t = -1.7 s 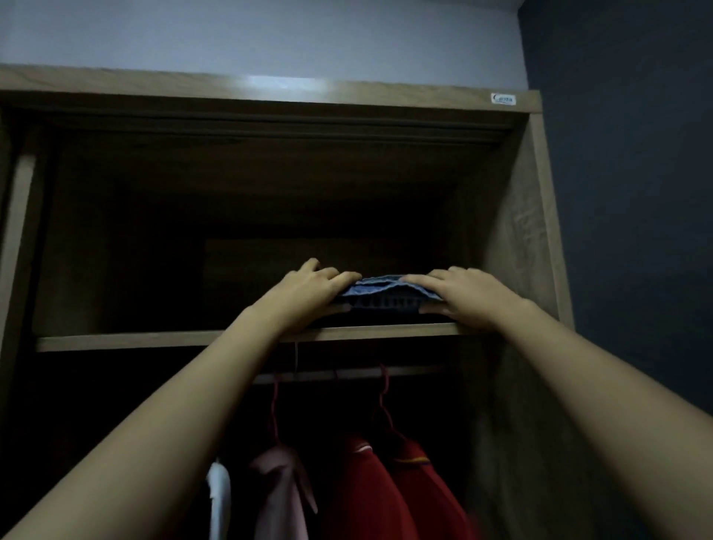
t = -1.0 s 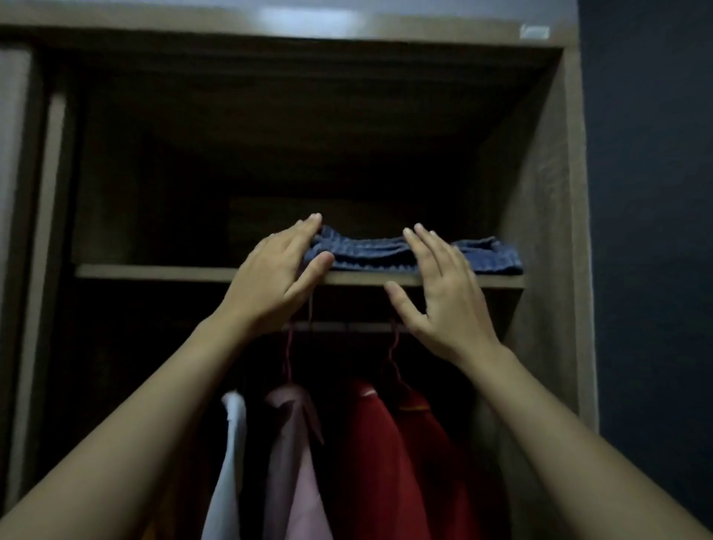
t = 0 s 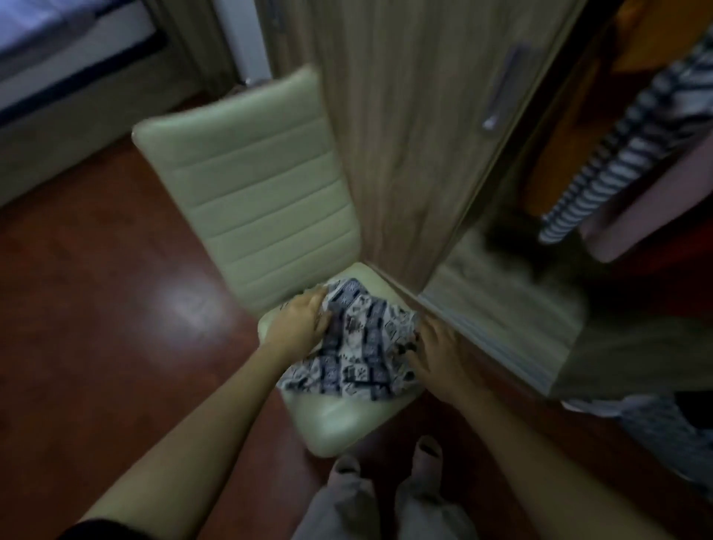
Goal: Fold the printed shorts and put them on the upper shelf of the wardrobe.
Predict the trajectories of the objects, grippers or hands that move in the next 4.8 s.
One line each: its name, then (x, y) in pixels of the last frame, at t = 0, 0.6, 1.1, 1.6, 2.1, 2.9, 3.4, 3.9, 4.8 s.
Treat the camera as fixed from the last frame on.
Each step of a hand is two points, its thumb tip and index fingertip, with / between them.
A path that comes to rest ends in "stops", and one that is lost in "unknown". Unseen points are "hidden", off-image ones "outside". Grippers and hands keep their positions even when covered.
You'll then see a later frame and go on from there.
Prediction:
black-and-white printed shorts: (352, 343) (337, 345) (327, 341) (417, 332) (544, 326) (619, 319) (596, 309) (639, 312) (598, 383)
left hand: (330, 308)/(324, 281) (332, 407)/(339, 379) (377, 377)/(379, 339) (462, 215)/(432, 226) (508, 79)/(487, 65) (607, 44)/(594, 15) (626, 45)/(655, 15) outside (657, 135)/(691, 109)
right hand: (404, 344)/(416, 318) (393, 373)/(416, 364) (388, 340)/(376, 341) (448, 308)/(449, 271) outside outside outside outside outside

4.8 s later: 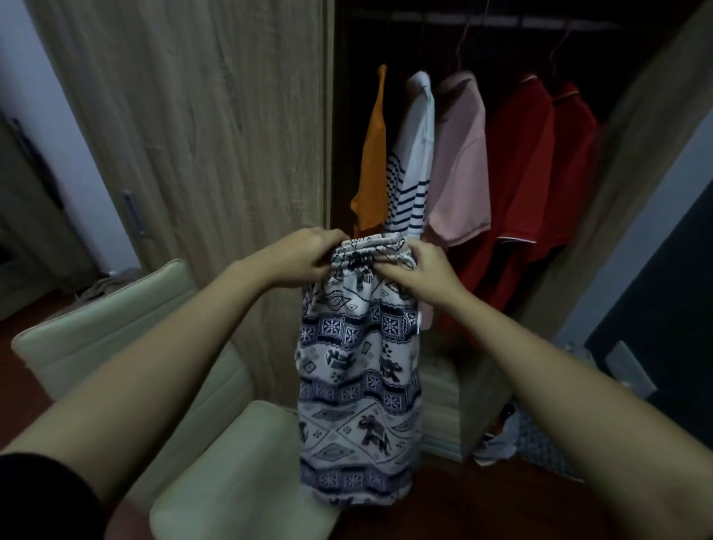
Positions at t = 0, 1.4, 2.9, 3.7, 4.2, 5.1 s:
black-and-white printed shorts: (359, 373) (228, 409) (278, 479) (267, 473) (259, 475) (267, 473)
left hand: (336, 264)/(347, 253) (120, 411)/(95, 427) (271, 462)/(260, 452) (224, 478)/(195, 491) (209, 486)/(199, 475) (275, 509)/(276, 485)
right hand: (375, 266)/(378, 249) (319, 373)/(321, 369) (307, 427)/(321, 423) (296, 436)/(305, 431) (294, 459)/(289, 434) (291, 453)/(296, 439)

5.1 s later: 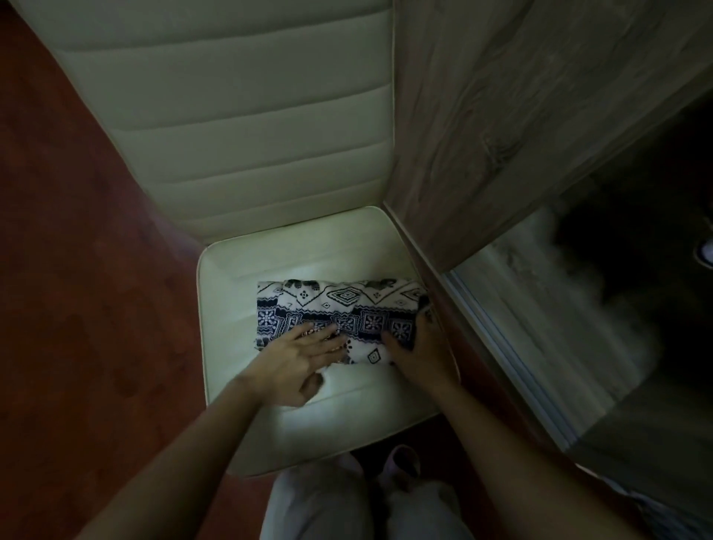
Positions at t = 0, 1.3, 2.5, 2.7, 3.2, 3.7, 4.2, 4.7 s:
left hand: (327, 372)/(345, 344) (320, 313)/(317, 277) unknown
right hand: (387, 326)/(405, 307) (387, 309)/(388, 279) unknown

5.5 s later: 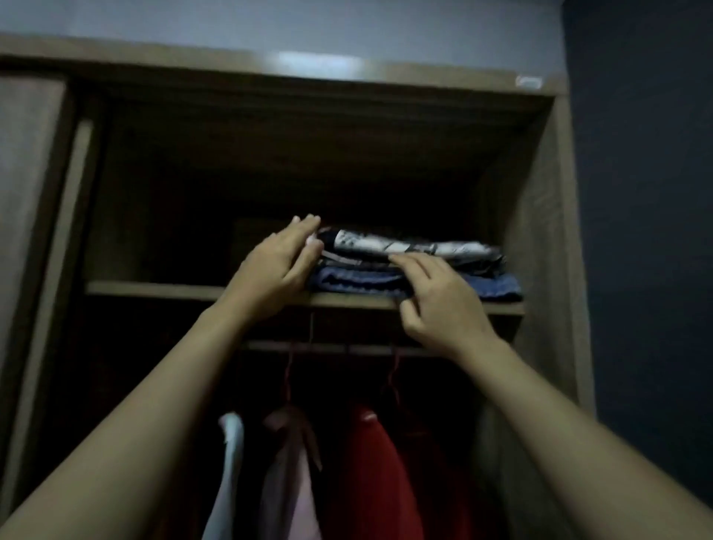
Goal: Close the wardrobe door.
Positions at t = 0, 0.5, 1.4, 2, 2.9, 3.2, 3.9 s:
wooden sliding wardrobe door: (25, 212) (25, 212) outside outside outside outside outside
left hand: (319, 241)/(315, 213) outside/(10, 487) outside outside outside outside outside
right hand: (409, 296)/(396, 250) outside outside outside outside outside outside

